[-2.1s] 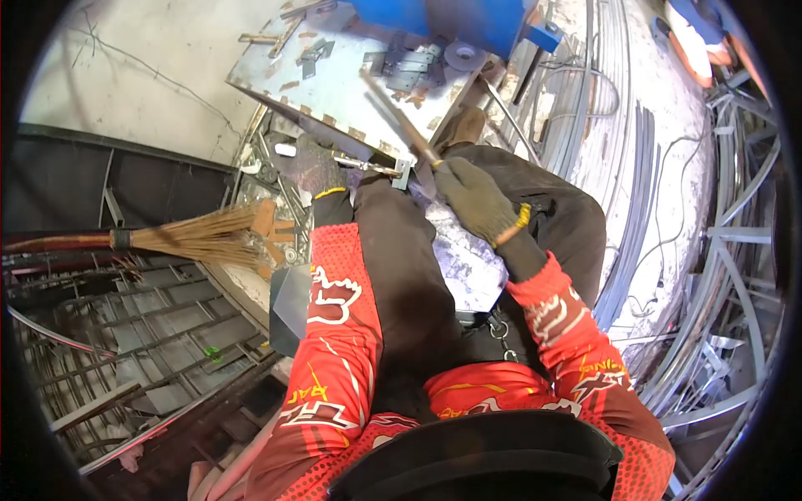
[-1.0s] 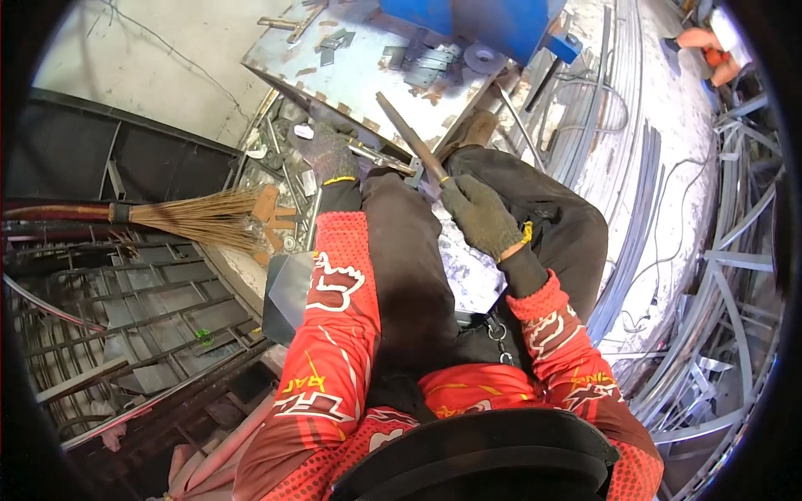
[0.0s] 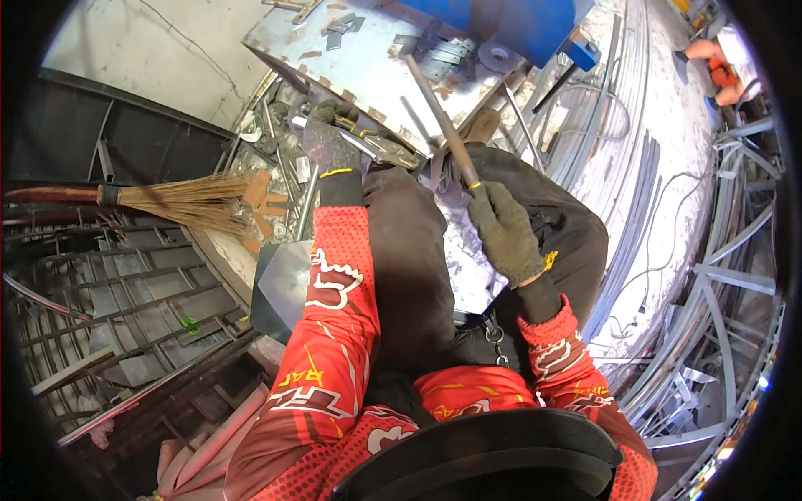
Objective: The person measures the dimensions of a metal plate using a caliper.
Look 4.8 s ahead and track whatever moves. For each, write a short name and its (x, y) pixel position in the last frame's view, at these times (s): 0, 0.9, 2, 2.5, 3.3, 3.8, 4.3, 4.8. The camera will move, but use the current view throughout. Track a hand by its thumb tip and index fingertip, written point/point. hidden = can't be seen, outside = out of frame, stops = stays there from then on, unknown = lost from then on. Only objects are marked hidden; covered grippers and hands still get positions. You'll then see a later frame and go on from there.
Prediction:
long metal hand file: (451, 135) (450, 179) (441, 136) (449, 136) (455, 149) (453, 141) (453, 112) (432, 110)
locking pliers: (361, 138) (355, 138) (360, 116) (360, 111) stops
left hand: (321, 109)/(330, 101) (317, 107)/(307, 100) (320, 90)/(292, 98) (320, 88)/(298, 89) (330, 85)/(300, 78) stops
right hand: (475, 202)/(475, 200) (475, 242)/(474, 245) (458, 195)/(462, 189) (470, 193)/(470, 200) (479, 198)/(482, 213) (475, 188)/(474, 210) (467, 171)/(467, 187) (449, 175)/(450, 176)

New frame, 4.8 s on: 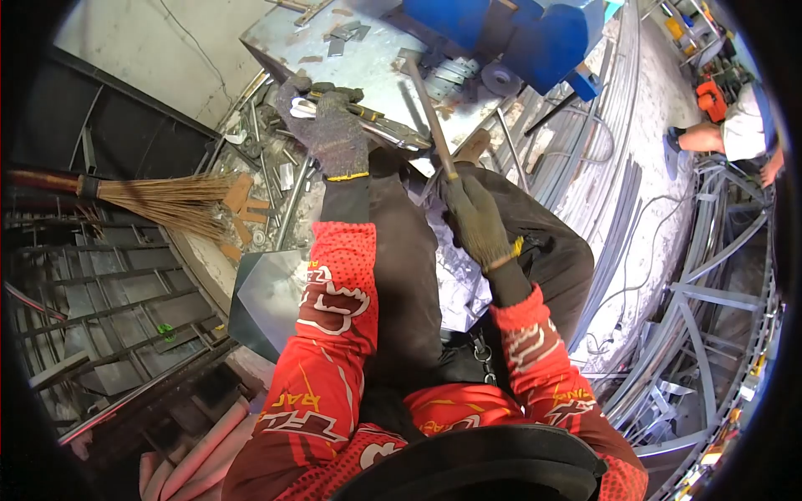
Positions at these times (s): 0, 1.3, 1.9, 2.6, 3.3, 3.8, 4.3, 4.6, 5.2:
long metal hand file: (436, 129) (431, 128) (430, 122) (430, 128) (495, 116) (469, 137) (444, 144) (444, 144) (439, 163)
locking pliers: (366, 121) (364, 122) (362, 118) (365, 112) (337, 127) (372, 144) (369, 151) (372, 154) (378, 166)
small metal plate with a hole: hidden hidden hidden hidden (401, 128) (427, 123) (427, 123) (427, 123) (416, 137)
left hand: (337, 94)/(304, 82) (333, 93)/(295, 82) (334, 94)/(296, 85) (336, 87)/(297, 76) (297, 106)/(285, 110) (332, 155)/(328, 151) (343, 175)/(328, 159) (350, 184)/(332, 159) (357, 204)/(351, 164)
right hand: (449, 195)/(448, 196) (444, 202)/(445, 195) (451, 184)/(450, 192) (445, 190)/(444, 193) (495, 186)/(488, 179) (469, 212)/(472, 199) (453, 213)/(459, 208) (451, 214)/(457, 208) (447, 228)/(453, 220)

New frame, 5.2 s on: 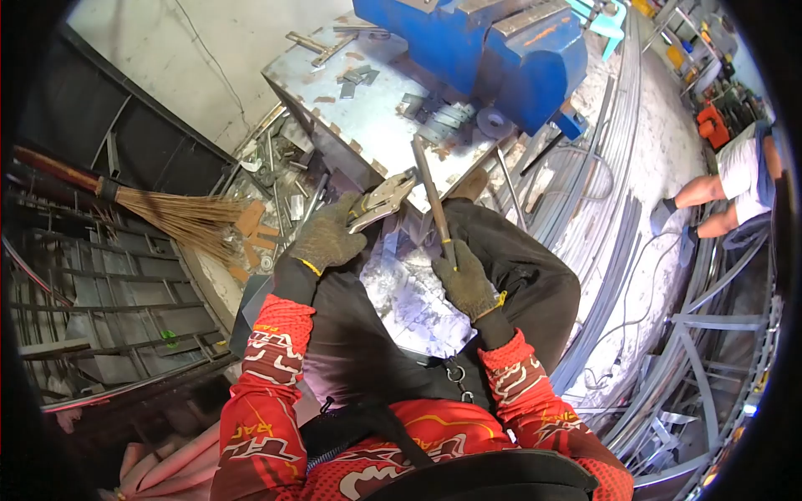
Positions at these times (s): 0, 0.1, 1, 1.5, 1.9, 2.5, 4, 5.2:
long metal hand file: (434, 200) (435, 202) (434, 237) (409, 174) (464, 206) (445, 215) (477, 222) (455, 221)
locking pliers: (378, 202) (373, 202) (374, 209) (375, 209) (379, 208) (383, 212) (394, 246) (381, 199)
small metal plate with a hole: (414, 177) (406, 178) (400, 185) (404, 188) (413, 186) (416, 192) (417, 208) (413, 186)
left hand: (358, 235)/(354, 199) (353, 233)/(350, 197) (356, 237)/(346, 211) (361, 240)/(350, 211) (366, 238)/(353, 213) (367, 241)/(357, 213) (392, 276)/(388, 261) (371, 220)/(359, 210)
right hand: (438, 260)/(445, 254) (445, 263)/(451, 254) (449, 295)/(451, 295) (427, 234)/(433, 230) (466, 269)/(470, 259) (449, 287)/(452, 278) (466, 278)/(469, 268) (458, 285)/(463, 270)

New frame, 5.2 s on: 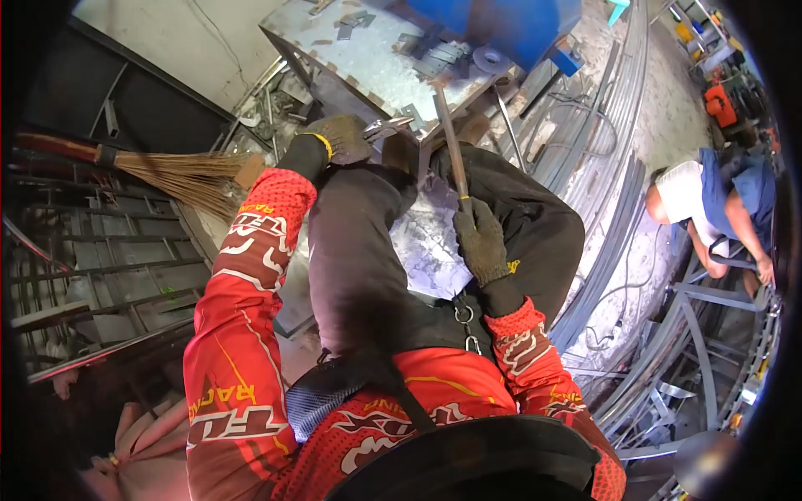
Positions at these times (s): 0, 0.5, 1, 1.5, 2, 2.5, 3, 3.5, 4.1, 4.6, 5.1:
long metal hand file: (454, 150) (458, 141) (432, 152) (404, 118) (405, 117) (473, 131) (414, 122) (429, 130) (410, 106) (406, 114) (416, 126)
locking pliers: (378, 130) (370, 130) (383, 177) (396, 180) (390, 176) (392, 182) (398, 185) (400, 184) (391, 177) stops
small metal plate with a hole: (411, 116) (402, 119) (390, 129) (397, 130) (395, 129) (402, 135) (410, 140) (414, 141) (406, 134) stops
left hand: (368, 150)/(356, 142) (369, 153)/(363, 134) (404, 176)/(398, 173) (412, 188)/(406, 174) (407, 187)/(406, 175) (407, 191)/(408, 185) (410, 191)/(408, 188) (411, 194)/(410, 189) (405, 190)/(405, 188) stops
right hand: (457, 215)/(462, 202) (457, 208)/(462, 198) (443, 217)/(449, 206) (422, 176)/(429, 165) (424, 176)/(426, 167) (481, 192)/(483, 189) (433, 174)/(436, 176) (444, 176)/(444, 184) (439, 162)/(441, 168) (431, 169)/(437, 173) (439, 179)/(443, 185)

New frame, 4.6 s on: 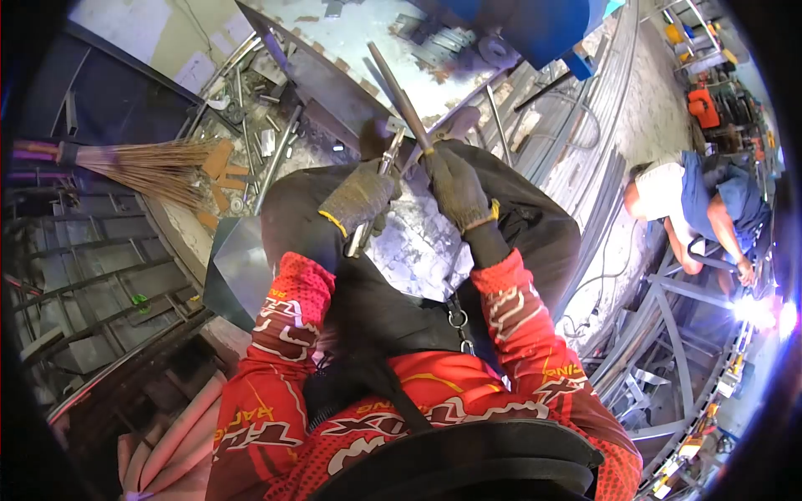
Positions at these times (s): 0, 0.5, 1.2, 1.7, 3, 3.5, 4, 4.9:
long metal hand file: (405, 105) (415, 119) (418, 140) (417, 132) (417, 130) (413, 117) (413, 114) (408, 103)
right hand: (430, 169)/(434, 173) (439, 180)/(441, 185) (443, 194)/(442, 204) (439, 195)/(442, 195) (443, 196)/(449, 180) (442, 171)/(437, 165) (443, 176)/(435, 167) (427, 161)/(432, 164)

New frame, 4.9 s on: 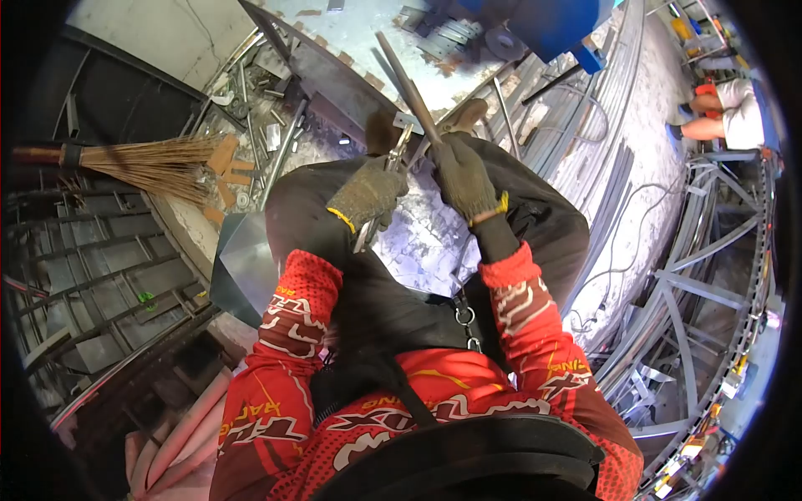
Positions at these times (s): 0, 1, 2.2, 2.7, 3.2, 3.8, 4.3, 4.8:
long metal hand file: (414, 96) (448, 78) (426, 133) (442, 87) (417, 102) (475, 129) (515, 135) (532, 138)
locking pliers: (390, 172) (387, 169) (388, 171) (386, 171) (389, 169) (405, 200) (438, 208) (443, 224)
small metal plate with a hole: (409, 123) (407, 121) (407, 123) (408, 121) (407, 122) (422, 138) (470, 165) (476, 182)
left hand: (404, 183)/(405, 182) (403, 187)/(402, 177) (402, 189)/(401, 183) (402, 180)/(401, 180) (403, 182)/(404, 179) (419, 213)/(426, 206) (446, 233)/(447, 212) (441, 241)/(441, 213)
right hand: (434, 155)/(439, 158) (465, 136)/(465, 146) (450, 184)/(450, 189) (460, 146)/(458, 153) (440, 159)/(444, 158) (475, 195)/(469, 190) (488, 199)/(480, 206) (491, 195)/(487, 200)

